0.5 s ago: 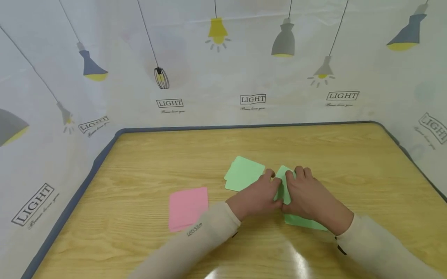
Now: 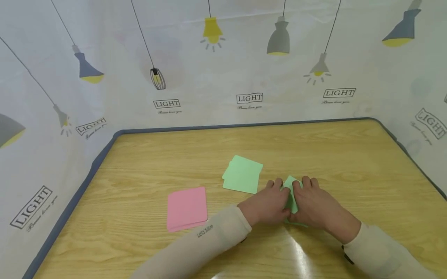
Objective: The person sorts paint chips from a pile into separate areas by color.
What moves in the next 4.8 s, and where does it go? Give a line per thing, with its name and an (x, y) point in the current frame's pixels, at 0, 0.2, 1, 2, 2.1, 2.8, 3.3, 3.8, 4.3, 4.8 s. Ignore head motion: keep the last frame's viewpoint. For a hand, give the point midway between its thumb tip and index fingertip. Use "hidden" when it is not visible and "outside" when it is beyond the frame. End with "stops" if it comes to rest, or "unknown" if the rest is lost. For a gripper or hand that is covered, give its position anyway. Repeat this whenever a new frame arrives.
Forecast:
green paint chip: (292, 195) (293, 196) (282, 204) (282, 204) (282, 204) (282, 204) (282, 204) (282, 204) hidden hidden
green paint chip: (243, 174) (243, 174) (243, 174) (240, 175) (240, 175) (242, 175) (249, 177) (263, 179) (291, 193) (298, 204)
left hand: (283, 201) (283, 202) (263, 187) (241, 177) (241, 177) (242, 177) (247, 178) (260, 180) (284, 192) (292, 202)
right hand: (289, 200) (289, 201) (275, 188) (247, 177) (247, 177) (247, 174) (253, 175) (269, 179) (293, 188) (297, 197)

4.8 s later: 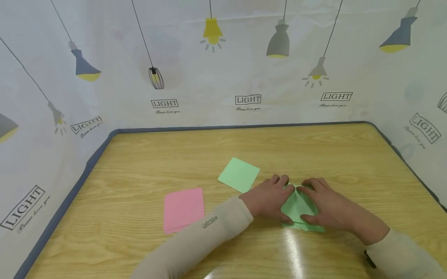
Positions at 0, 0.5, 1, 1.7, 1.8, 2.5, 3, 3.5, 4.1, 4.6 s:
green paint chip: (298, 205) (295, 206) (280, 206) (280, 206) (280, 206) (280, 206) (280, 206) (280, 206) (280, 206) hidden
green paint chip: (239, 174) (239, 174) (239, 174) (243, 175) (242, 174) (241, 173) (243, 174) (243, 173) (275, 174) (302, 199)
left hand: (290, 204) (288, 203) (277, 196) (242, 169) (240, 169) (240, 172) (242, 174) (244, 173) (271, 176) (293, 200)
right hand: (295, 199) (295, 201) (291, 196) (248, 178) (246, 177) (245, 173) (245, 174) (244, 172) (275, 173) (298, 194)

